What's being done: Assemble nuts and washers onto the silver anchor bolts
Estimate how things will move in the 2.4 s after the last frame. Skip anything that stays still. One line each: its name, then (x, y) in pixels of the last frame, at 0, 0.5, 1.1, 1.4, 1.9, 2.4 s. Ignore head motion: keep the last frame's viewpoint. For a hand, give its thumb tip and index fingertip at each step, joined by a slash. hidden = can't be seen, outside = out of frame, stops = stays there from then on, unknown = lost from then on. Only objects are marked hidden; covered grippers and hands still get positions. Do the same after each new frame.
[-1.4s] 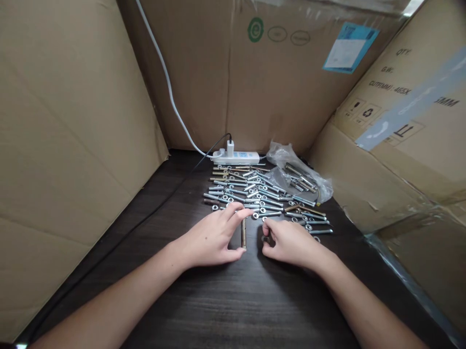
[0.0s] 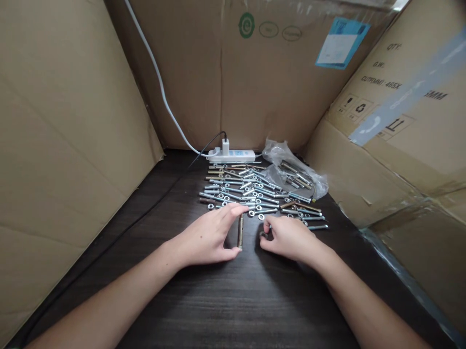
right hand: (265, 240)/(268, 235) (267, 239)/(268, 236) (269, 237)/(262, 228) (266, 236)/(255, 223) stops

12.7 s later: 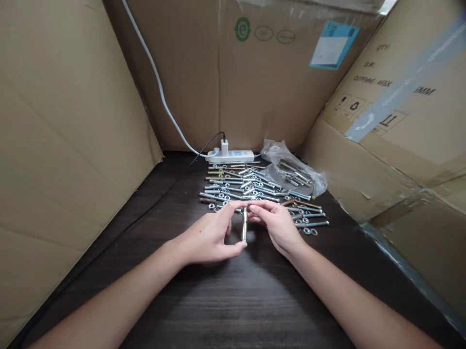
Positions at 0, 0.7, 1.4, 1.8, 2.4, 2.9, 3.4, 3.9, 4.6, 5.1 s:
brass-tinted anchor bolt: (245, 225) (247, 223) (246, 227) (244, 228) (225, 199) (234, 211) (248, 230) (252, 226) (239, 220) (239, 219)
left hand: (242, 245)/(249, 205) (244, 242)/(250, 204) (242, 246)/(256, 215) (242, 245)/(253, 214) (230, 212)/(223, 189) (237, 226)/(236, 200) (247, 249)/(256, 218) (247, 242)/(259, 214) (240, 230)/(248, 208) (241, 230)/(247, 212)
right hand: (252, 207)/(247, 205) (254, 204)/(251, 201) (251, 207)/(248, 202) (249, 210)/(243, 209) (241, 229)/(227, 223) (243, 224)/(240, 220) (255, 203)/(253, 202) (258, 201)/(257, 199) (250, 209)/(248, 205) (247, 210)/(244, 208)

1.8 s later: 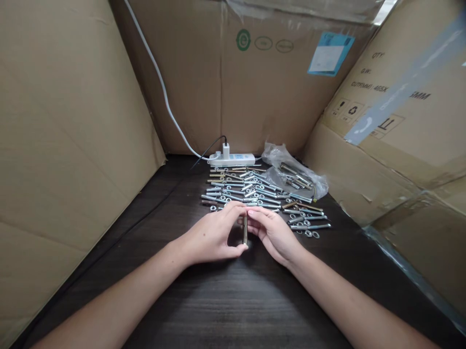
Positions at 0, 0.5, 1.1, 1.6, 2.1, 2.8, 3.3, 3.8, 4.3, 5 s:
brass-tinted anchor bolt: (245, 230) (227, 201) (235, 213) (250, 232) (254, 228) (241, 222) (241, 221) (241, 219) (241, 216) (236, 218)
left hand: (243, 247)/(254, 216) (231, 214)/(225, 191) (238, 228)/(237, 202) (248, 250)/(258, 219) (249, 244)/(260, 215) (242, 232)/(250, 210) (242, 232)/(248, 214) (244, 229)/(244, 213) (244, 222)/(242, 222) (235, 225)/(237, 225)
right hand: (250, 212)/(244, 211) (242, 231)/(228, 225) (244, 226)/(241, 222) (257, 205)/(254, 204) (259, 203)/(258, 201) (252, 210)/(249, 207) (248, 212)/(245, 210) (248, 214)/(245, 212) (250, 214)/(247, 210) (243, 223)/(242, 217)

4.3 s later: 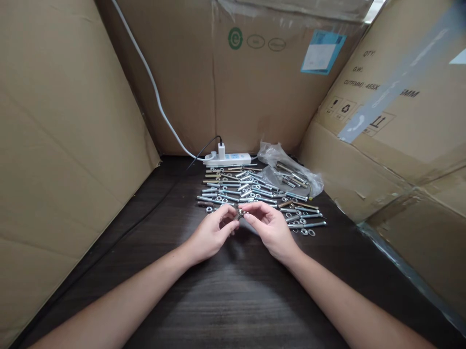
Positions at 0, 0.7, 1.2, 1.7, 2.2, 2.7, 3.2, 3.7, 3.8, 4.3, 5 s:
brass-tinted anchor bolt: (237, 217) (232, 219) (234, 219) (232, 219) (233, 221) (231, 220) (235, 217) (245, 207) (246, 208) (238, 218) (240, 211)
metal hex nut: (241, 212) (236, 220) (239, 216) (236, 220) (236, 222) (235, 223) (238, 216) (251, 208) (251, 210) (243, 212) (250, 205)
silver washer: (240, 213) (235, 219) (238, 216) (234, 220) hidden hidden hidden hidden hidden hidden (248, 207)
left hand: (240, 223)/(238, 222) (231, 226)/(233, 226) (233, 225)/(235, 225) (232, 222)/(232, 228) (234, 219)/(237, 226) (233, 220)/(236, 219) (233, 218)/(233, 218) (245, 212)/(246, 207) (244, 212)/(245, 207) (240, 214)/(245, 211) (241, 201)/(242, 216)
right hand: (245, 215)/(242, 211) (239, 224)/(238, 218) (242, 220)/(241, 216) (238, 226)/(237, 219) (238, 225)/(238, 220) (236, 226)/(233, 220) (241, 220)/(238, 223) (251, 214)/(243, 207) (248, 217)/(242, 209) (245, 214)/(240, 209) (253, 211)/(246, 199)

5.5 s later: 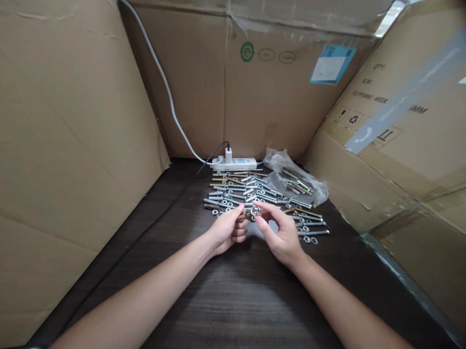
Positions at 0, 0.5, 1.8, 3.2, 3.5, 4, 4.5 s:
left hand: (247, 204)/(241, 221) (247, 203)/(240, 220) (243, 203)/(233, 222) (233, 197)/(229, 213) (232, 198)/(228, 212) (236, 200)/(231, 215) (235, 201)/(231, 215)
right hand: (259, 219)/(252, 206) (259, 221)/(251, 209) (256, 221)/(262, 229) (256, 220)/(254, 211) (261, 219)/(258, 208) (258, 220)/(259, 216) (257, 220)/(256, 209)

